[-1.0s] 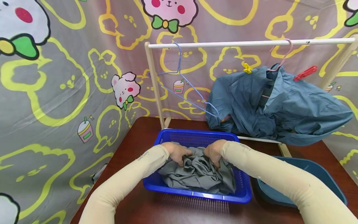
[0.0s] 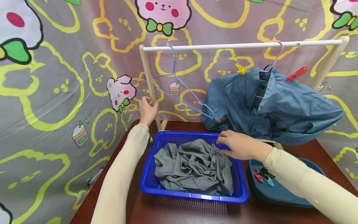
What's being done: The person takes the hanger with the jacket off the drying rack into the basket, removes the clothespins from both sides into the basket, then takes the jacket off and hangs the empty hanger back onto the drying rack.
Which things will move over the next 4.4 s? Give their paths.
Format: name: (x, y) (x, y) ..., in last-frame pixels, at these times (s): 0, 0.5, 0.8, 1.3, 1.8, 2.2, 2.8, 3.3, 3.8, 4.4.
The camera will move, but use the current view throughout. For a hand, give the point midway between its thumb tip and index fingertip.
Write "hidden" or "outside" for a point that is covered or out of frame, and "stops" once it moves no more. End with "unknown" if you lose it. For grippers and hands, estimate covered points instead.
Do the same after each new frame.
blue jacket: (268, 107) (268, 107) (268, 107) (268, 107) (268, 105) (267, 105) (267, 106) (266, 104) (265, 102) (261, 106)
pink hanger: (269, 70) (269, 70) (269, 70) (269, 70) (269, 70) (269, 71) (269, 71) (266, 69) (265, 64) (260, 71)
yellow clothespin: (241, 70) (241, 70) (241, 70) (241, 70) (241, 70) (241, 70) (241, 70) (239, 68) (237, 63) (232, 71)
right hand: (219, 150) (238, 145) (259, 130) (307, 96) (319, 93) (316, 99) (316, 101) (316, 99) (317, 95) (314, 99)

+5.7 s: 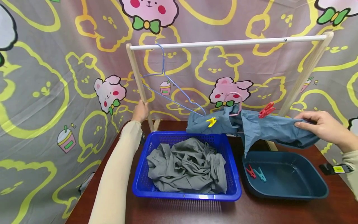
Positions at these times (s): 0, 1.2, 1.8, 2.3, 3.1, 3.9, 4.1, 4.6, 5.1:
blue jacket: (252, 128) (227, 132) stops
pink hanger: (237, 113) (199, 125) (202, 121) (206, 120) (209, 115) stops
red clothespin: (267, 110) (225, 122) (226, 119) (230, 116) (232, 112) (231, 112) (231, 113) (232, 115) (239, 113)
yellow clothespin: (211, 122) (176, 134) (179, 129) (182, 128) (186, 124) stops
left hand: (146, 104) (147, 104) (164, 123) (177, 130) stops
right hand: (295, 123) (253, 129) (250, 129) (253, 128) (249, 121) (234, 107) (234, 108) (235, 110) (244, 108)

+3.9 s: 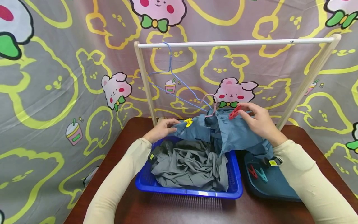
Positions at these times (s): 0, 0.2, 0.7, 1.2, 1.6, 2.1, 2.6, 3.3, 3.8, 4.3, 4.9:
red clothespin: (235, 112) (235, 112) (236, 115) (244, 113) (260, 121) (278, 142) (281, 166) (280, 171) (283, 174) stops
right hand: (238, 107) (238, 108) (239, 110) (248, 108) (265, 117) (280, 137) (282, 161) (282, 167) (282, 168) (278, 156) (250, 132)

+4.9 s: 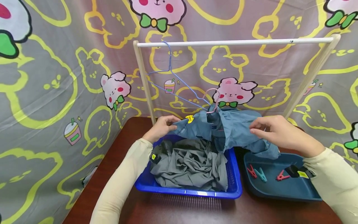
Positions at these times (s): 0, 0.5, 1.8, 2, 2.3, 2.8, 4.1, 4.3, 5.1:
blue jacket: (230, 129) (226, 134) (226, 138) (226, 138) (225, 137) (228, 135) (229, 129) stops
pink hanger: (214, 111) (215, 111) (222, 105) (222, 106) (221, 105) (219, 99) (214, 109) stops
yellow clothespin: (190, 119) (191, 118) (193, 116) (193, 115) (194, 116) (201, 116) (270, 158) (275, 163) (276, 179)
right hand: (250, 132) (220, 123) (191, 118) (191, 116) (191, 113) (201, 111) (267, 150) (272, 156) (277, 174)

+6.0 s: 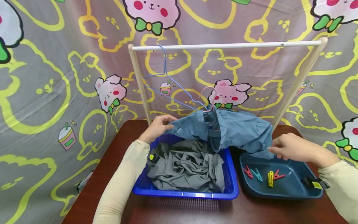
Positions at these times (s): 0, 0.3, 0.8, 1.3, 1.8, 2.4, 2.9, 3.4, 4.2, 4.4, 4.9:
pink hanger: (210, 110) (211, 110) (210, 110) (209, 109) (203, 112) (204, 112) (207, 112) (201, 112) (201, 113) stops
left hand: (175, 124) (176, 124) (175, 124) (176, 122) (186, 119) (184, 119) (187, 118) (183, 118) (187, 115) stops

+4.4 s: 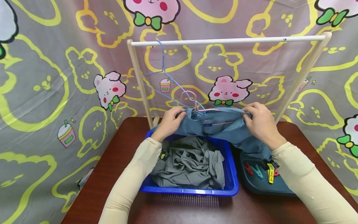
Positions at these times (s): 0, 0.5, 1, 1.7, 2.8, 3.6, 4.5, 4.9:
blue jacket: (227, 128) (227, 130) (228, 129) (226, 130) (226, 129) (227, 128) (222, 130) (221, 132)
left hand: (187, 113) (185, 113) (187, 115) (188, 114) (189, 112) (190, 109) (189, 103) (192, 104)
right hand: (243, 112) (246, 112) (247, 110) (239, 118) (252, 120) (254, 122) (237, 140) (221, 153)

